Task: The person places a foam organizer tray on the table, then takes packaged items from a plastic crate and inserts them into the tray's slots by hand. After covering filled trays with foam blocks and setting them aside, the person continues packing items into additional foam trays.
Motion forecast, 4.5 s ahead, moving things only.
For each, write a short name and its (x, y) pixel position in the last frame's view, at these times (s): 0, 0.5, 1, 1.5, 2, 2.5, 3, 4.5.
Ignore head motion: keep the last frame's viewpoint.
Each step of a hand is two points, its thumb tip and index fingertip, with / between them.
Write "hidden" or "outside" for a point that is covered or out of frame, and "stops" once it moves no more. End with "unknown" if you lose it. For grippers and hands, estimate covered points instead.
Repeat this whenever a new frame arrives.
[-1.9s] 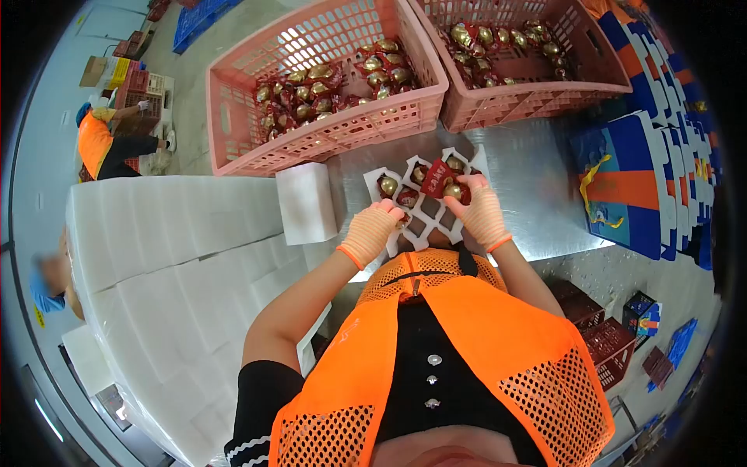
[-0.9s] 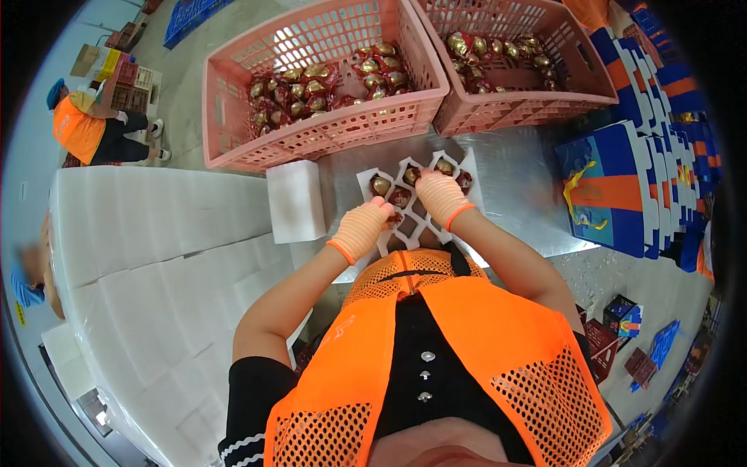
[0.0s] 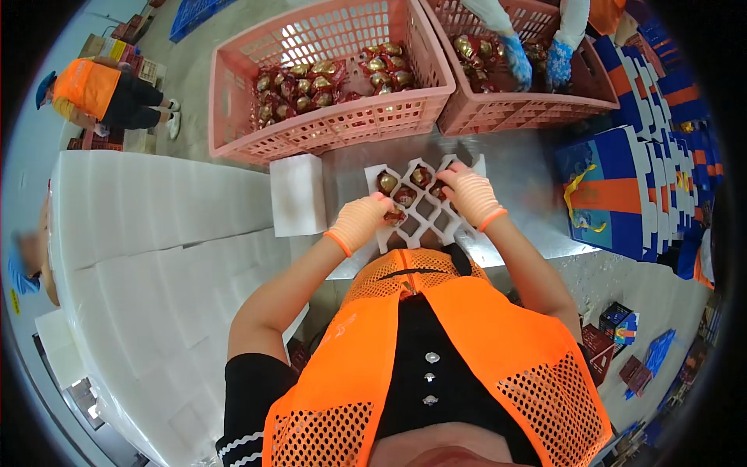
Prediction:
left hand: (387, 220)/(386, 213) (393, 222)/(399, 213) (392, 220)/(390, 210) (385, 226)/(386, 217) (383, 221)/(383, 216) (357, 204)/(355, 198) (295, 79)/(296, 74) (325, 69)/(328, 57)
right hand: (445, 188)/(441, 182) (422, 214)/(421, 212) (419, 225)/(409, 217) (419, 232)/(408, 225) (417, 225)/(410, 221) (396, 207)/(398, 204) (437, 67)/(434, 66) (393, 59)/(384, 72)

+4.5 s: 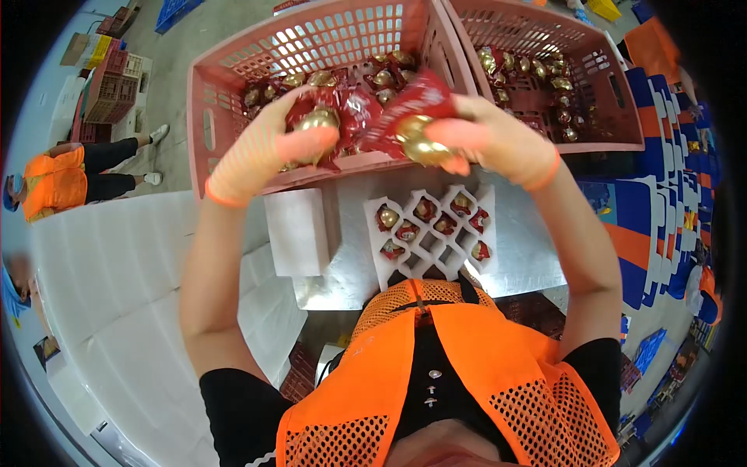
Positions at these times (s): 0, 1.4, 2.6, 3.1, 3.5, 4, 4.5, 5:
gold egg in red wrapper: (320, 124) (372, 264) hidden hidden hidden hidden hidden hidden
gold egg in red wrapper: (418, 133) (432, 247) (465, 279) (472, 264) (465, 239) (463, 235) (464, 230) hidden
left hand: (334, 133)/(334, 99) (382, 273)/(378, 257) (437, 289)/(456, 267) (458, 259)/(463, 242) (444, 253)/(453, 235) (434, 254)/(441, 243) (446, 254)/(454, 237) (441, 245)/(445, 234)
right hand: (432, 133)/(413, 138) (438, 255)/(438, 236) (450, 292)/(459, 264) (465, 276)/(476, 250) (463, 255)/(468, 237) (463, 242)/(465, 231) (461, 235)/(468, 225) (464, 236)/(463, 231)

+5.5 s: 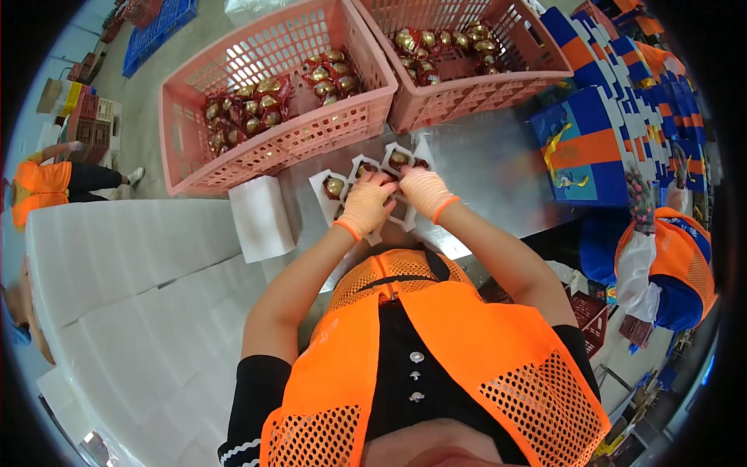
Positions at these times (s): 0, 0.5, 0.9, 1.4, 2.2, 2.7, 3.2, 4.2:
gold egg in red wrapper: hidden hidden hidden hidden (309, 80) (414, 128) (409, 219) (403, 213)
gold egg in red wrapper: hidden hidden hidden hidden (314, 139) (341, 201) (385, 255) (329, 226)
left hand: (392, 204)/(394, 189) (384, 207)/(387, 191) (252, 119)/(251, 103) (271, 125)/(272, 119) (297, 147)/(312, 134) (342, 215)/(345, 182) (395, 270)/(390, 251) (324, 226)/(333, 220)
right hand: (402, 195)/(405, 187) (415, 197)/(410, 195) (413, 135)/(404, 124) (326, 86)/(320, 89) (302, 79)/(280, 73) (396, 134)/(399, 100) (410, 224)/(400, 203) (404, 219)/(398, 211)

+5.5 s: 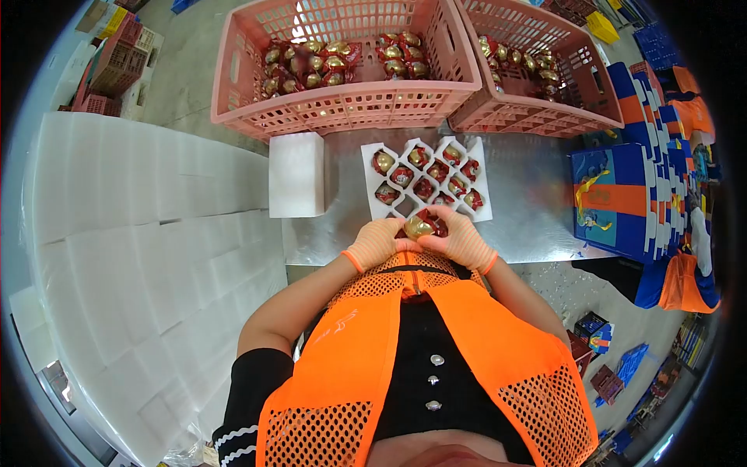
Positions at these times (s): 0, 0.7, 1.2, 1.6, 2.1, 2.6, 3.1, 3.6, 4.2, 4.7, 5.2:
white foam lattice tray: (426, 183) (426, 183) (423, 183) (432, 189) (561, 215) (558, 208) stops
white foam lattice tray: (296, 175) (296, 175) (296, 175) (296, 175) (296, 175) (296, 175) (303, 176) (385, 195) (420, 199) (422, 192) (404, 203)
gold egg in red wrapper: (421, 226) (404, 209) (407, 206) (407, 206) (407, 206) hidden hidden hidden hidden hidden hidden
left hand: (420, 246)/(406, 234) (366, 215)/(366, 213) (367, 216)/(357, 196) (392, 215)/(383, 180) (550, 212)/(554, 182) (416, 189)/(406, 162) (310, 200)/(276, 174) (370, 203)/(360, 169) (365, 183)/(371, 159) (371, 187)/(358, 166) (327, 107)/(319, 88)
right hand: (421, 239)/(422, 211) (412, 214)/(405, 209) (470, 181)/(478, 164) (482, 224)/(487, 221) (560, 261)/(565, 257) (523, 213)/(523, 209) (437, 219)/(429, 218) (396, 211)/(407, 171) (476, 219)/(483, 170) (478, 204)/(487, 169) (432, 107)/(421, 75)

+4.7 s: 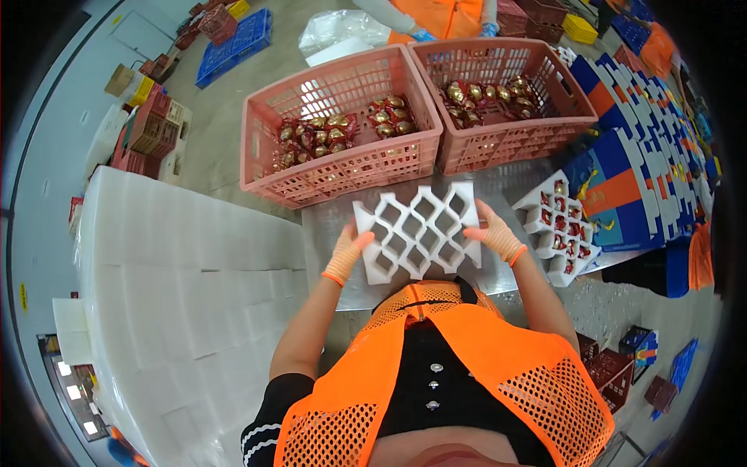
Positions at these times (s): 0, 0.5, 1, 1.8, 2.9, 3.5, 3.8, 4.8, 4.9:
white foam lattice tray: (418, 232) (402, 247) stops
pink plastic crate: (341, 128) (340, 125) (343, 152) (350, 153) stops
gold egg in red wrapper: hidden hidden hidden hidden (356, 248) (365, 250) (367, 255) (373, 258) (375, 258)
gold egg in red wrapper: hidden hidden hidden (368, 150) (441, 246) (439, 245) (438, 244) (434, 216) (432, 214)
left hand: (372, 234)/(364, 219) (326, 171)/(318, 158) (322, 195)/(316, 194) (312, 204)/(323, 198) (355, 252)/(354, 234) (371, 264)/(366, 247) (366, 269)/(371, 250) (368, 260)/(369, 258) (368, 261)/(369, 260)
right hand: (469, 234)/(474, 202) (406, 158)/(390, 133) (382, 168)/(388, 164) (362, 161)/(357, 147) (440, 251)/(438, 238) (440, 257)/(437, 246) (438, 256)/(436, 246) (433, 226)/(430, 204) (439, 224)/(430, 199)

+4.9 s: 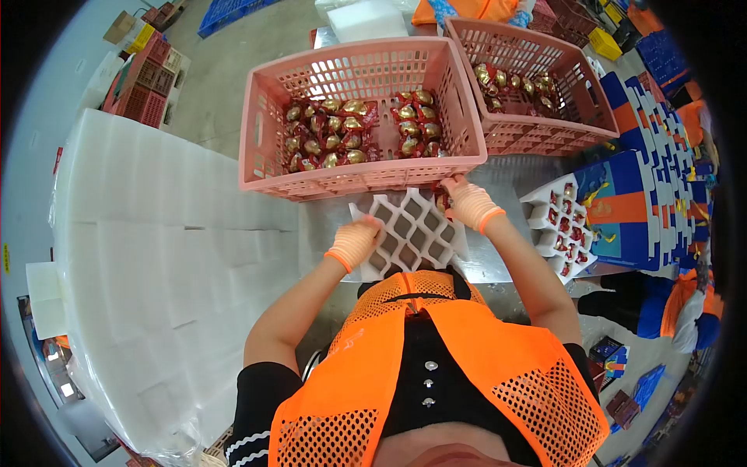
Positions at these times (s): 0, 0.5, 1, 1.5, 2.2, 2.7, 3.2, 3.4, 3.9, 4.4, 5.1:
gold egg in red wrapper: hidden hidden hidden hidden (481, 171) (418, 210) (412, 203) (415, 205) (421, 208) (413, 201) hidden
gold egg in red wrapper: hidden hidden hidden hidden hidden (342, 204) (356, 225) (376, 217) (398, 225) (368, 227) (378, 226)
left hand: (370, 239)/(371, 237) (370, 241)/(371, 235) (297, 161)/(297, 149) (310, 143)/(316, 139) (319, 141)/(335, 127) (331, 184)/(350, 188) (359, 226)/(357, 210) (376, 219)/(373, 200) (388, 242)/(398, 211) (374, 240)/(364, 212) (386, 236)/(383, 207)
right hand: (451, 212)/(444, 183) (454, 208)/(449, 204) (426, 189)/(417, 178) (362, 142)/(342, 140) (483, 179)/(472, 149) (422, 222)/(422, 206) (422, 213)/(422, 204) (405, 209)/(406, 198) (425, 217)/(419, 199) (420, 209)/(420, 202) (423, 222)/(427, 214)

